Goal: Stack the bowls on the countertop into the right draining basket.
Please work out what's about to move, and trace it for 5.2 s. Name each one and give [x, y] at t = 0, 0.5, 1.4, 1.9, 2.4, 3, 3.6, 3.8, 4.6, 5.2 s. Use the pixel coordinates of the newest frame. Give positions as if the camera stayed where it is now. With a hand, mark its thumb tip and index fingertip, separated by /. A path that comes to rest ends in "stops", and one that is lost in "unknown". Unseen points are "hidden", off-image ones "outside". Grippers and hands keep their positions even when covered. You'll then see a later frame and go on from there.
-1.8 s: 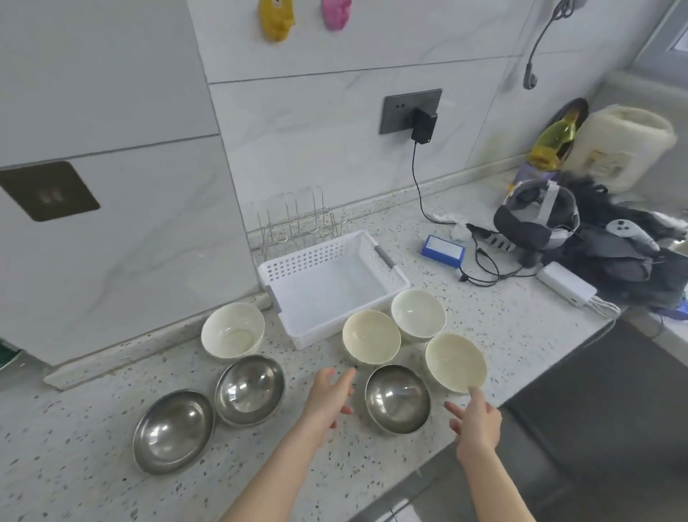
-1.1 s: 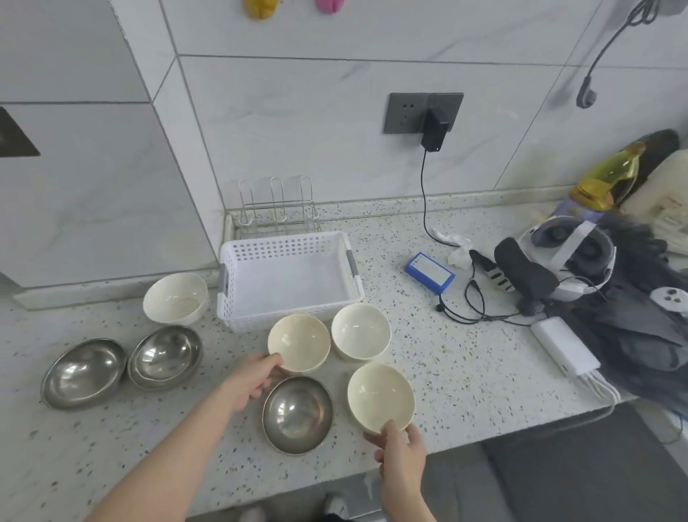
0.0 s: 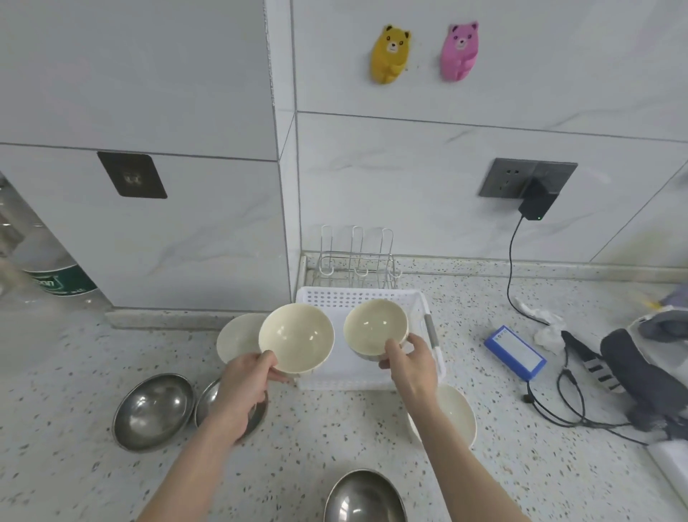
cream ceramic bowl: [297, 338] [289, 323] [312, 312] [320, 316] [332, 315] [330, 314] [329, 313] [328, 311] stops
cream ceramic bowl: [376, 328] [345, 320] [348, 328] [336, 346] hidden hidden hidden hidden hidden [327, 341]
left hand: [270, 360]/[281, 365] [267, 346]/[278, 351] [293, 332]/[302, 339] [299, 337]/[308, 343] [312, 330]/[311, 329] [306, 322]/[302, 299] [306, 318]/[299, 296] [309, 314]/[300, 295] [324, 322]/[308, 301] [222, 340]/[204, 330]
right hand: [390, 341]/[396, 335] [354, 332]/[364, 323] [359, 337]/[356, 336] [354, 342]/[346, 328] [352, 331]/[345, 329] [349, 328]/[341, 325] [346, 324]/[339, 326] [346, 322]/[338, 328] [341, 328]/[343, 319] [365, 329]/[362, 325]

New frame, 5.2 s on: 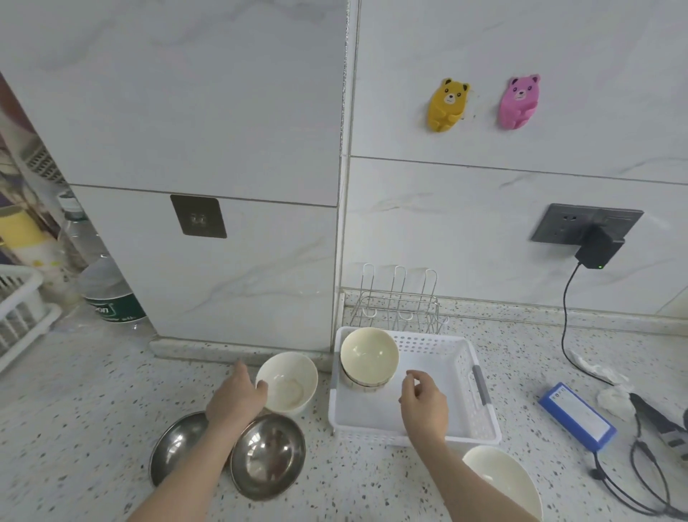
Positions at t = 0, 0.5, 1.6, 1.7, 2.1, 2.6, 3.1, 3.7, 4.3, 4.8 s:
white ceramic bowl: [287, 382] [287, 380] [378, 387] [389, 387] [430, 375] [435, 372] [418, 378] hidden hidden hidden
white ceramic bowl: [505, 481] [505, 481] [484, 485] [491, 489] [553, 434] [502, 370] [456, 355] [434, 362] stops
left hand: [261, 379]/[242, 366] [259, 397]/[264, 399] [348, 412]/[355, 414] [361, 413]/[366, 411] [406, 395]/[407, 393] [420, 392]/[422, 395] [417, 385]/[418, 389] [420, 364]/[415, 373] [430, 375]/[412, 367] [442, 386]/[427, 373]
right hand: [409, 378]/[404, 372] [457, 420]/[446, 408] [530, 519]/[518, 503] [539, 520]/[527, 516] [599, 465]/[587, 470] [535, 395]/[520, 395] [487, 366]/[479, 377] [465, 363]/[460, 365] [469, 366]/[462, 379] [468, 370]/[465, 383]

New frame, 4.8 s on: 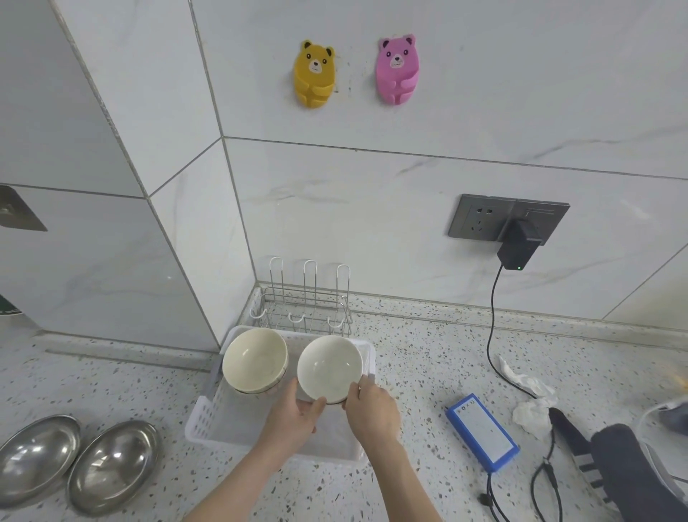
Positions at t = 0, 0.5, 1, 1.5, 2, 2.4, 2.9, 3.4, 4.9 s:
stainless steel bowl: [37, 460] [37, 460] [37, 460] [39, 458] [42, 437] [111, 412] [160, 412] [172, 427] [190, 415]
stainless steel bowl: [113, 466] [113, 466] [113, 466] [117, 465] [113, 452] [200, 428] [291, 436] [304, 426] [280, 446]
left hand: [325, 397]/[315, 380] [292, 397]/[286, 380] [23, 453]/[41, 463] [10, 483]/outside [15, 461]/[16, 430] [84, 428]/[88, 396] [141, 416]/[151, 400] [159, 428]/[166, 423] [198, 380]/[205, 393]
right hand: [357, 379]/[356, 393] [350, 419]/[350, 402] [175, 482]/[191, 462] [120, 497]/[167, 458] [129, 478]/[159, 444] [229, 440]/[258, 409] [333, 407]/[333, 434] [330, 415]/[327, 423] [221, 400]/[236, 395]

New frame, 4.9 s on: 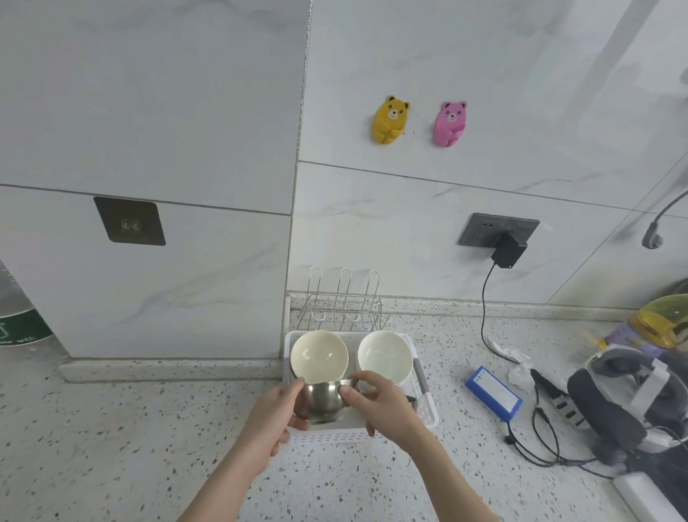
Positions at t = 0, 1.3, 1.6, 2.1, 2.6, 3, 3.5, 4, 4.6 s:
stainless steel bowl: outside outside outside outside [353, 467] [342, 416] [332, 375] [334, 375] [332, 391]
left hand: [300, 376]/[299, 389] [302, 409]/[303, 411] outside outside [313, 463]/[315, 475] [313, 381]/[312, 394] [319, 360]/[309, 381] [316, 365]/[312, 371] [314, 391]/[314, 382]
right hand: [341, 385]/[344, 382] [349, 408]/[345, 397] [392, 450]/[388, 432] [405, 491]/[396, 476] [372, 475]/[369, 421] [363, 386]/[359, 397] [343, 343]/[352, 378] [342, 352]/[351, 382] [349, 380]/[347, 385]

